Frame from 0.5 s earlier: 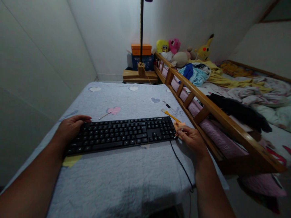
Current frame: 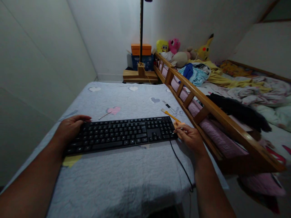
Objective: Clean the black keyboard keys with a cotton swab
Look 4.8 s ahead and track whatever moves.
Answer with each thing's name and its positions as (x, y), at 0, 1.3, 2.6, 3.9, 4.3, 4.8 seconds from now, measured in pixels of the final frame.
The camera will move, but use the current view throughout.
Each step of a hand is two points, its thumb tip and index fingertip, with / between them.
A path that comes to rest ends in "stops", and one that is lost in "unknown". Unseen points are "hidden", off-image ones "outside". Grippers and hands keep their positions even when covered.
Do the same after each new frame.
cotton swab: (177, 130) (174, 133) (173, 130) (168, 132) stops
right hand: (178, 130)/(174, 132) (174, 132)/(172, 136) (173, 130)/(170, 133) (167, 132)/(164, 134) stops

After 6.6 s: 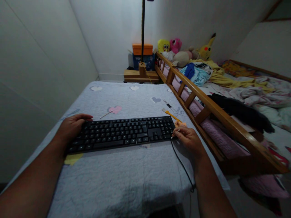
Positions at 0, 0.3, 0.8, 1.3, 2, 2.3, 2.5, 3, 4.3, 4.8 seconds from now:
cotton swab: (176, 133) (175, 133) (174, 130) (174, 128) (174, 126) (173, 127) (172, 127) (172, 127) stops
right hand: (175, 132)/(173, 137) (175, 131)/(173, 135) (174, 129)/(172, 132) (174, 127)/(171, 130) (173, 127)/(171, 130) (173, 126)/(170, 130) (171, 127)/(168, 130) (172, 126)/(169, 129) (170, 128)/(167, 130) (170, 128)/(168, 131)

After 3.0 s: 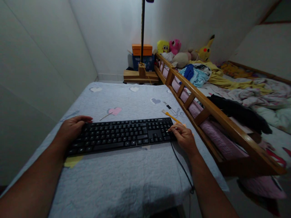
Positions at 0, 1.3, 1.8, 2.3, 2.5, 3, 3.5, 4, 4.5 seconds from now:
cotton swab: (172, 129) (171, 129) (171, 130) (172, 131) (172, 132) (174, 131) (174, 129) (172, 122) (172, 124)

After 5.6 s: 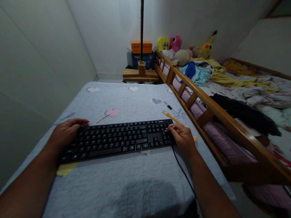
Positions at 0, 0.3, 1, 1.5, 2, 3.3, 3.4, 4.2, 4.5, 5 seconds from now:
right hand: (170, 127)/(167, 130) (173, 127)/(170, 129) (171, 127)/(168, 130) (173, 127)/(171, 131) (172, 129)/(170, 133) (169, 129)/(167, 131) (169, 129)/(167, 132) (168, 131)/(165, 134) (166, 131)/(164, 135) (166, 130)/(162, 132)

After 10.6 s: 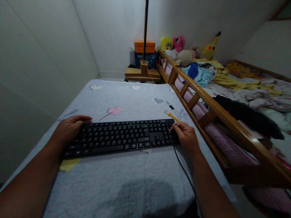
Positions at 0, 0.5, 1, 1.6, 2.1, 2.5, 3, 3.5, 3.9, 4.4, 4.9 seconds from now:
cotton swab: (174, 127) (173, 127) (175, 126) (174, 124) (174, 123) (173, 121) stops
right hand: (175, 125)/(172, 129) (174, 126)/(171, 129) (175, 125)/(172, 128) (174, 124)/(171, 125) (174, 122)/(170, 124) (173, 121)/(170, 122) (173, 120)/(170, 122) (174, 121)/(171, 124) (173, 120)/(170, 122) stops

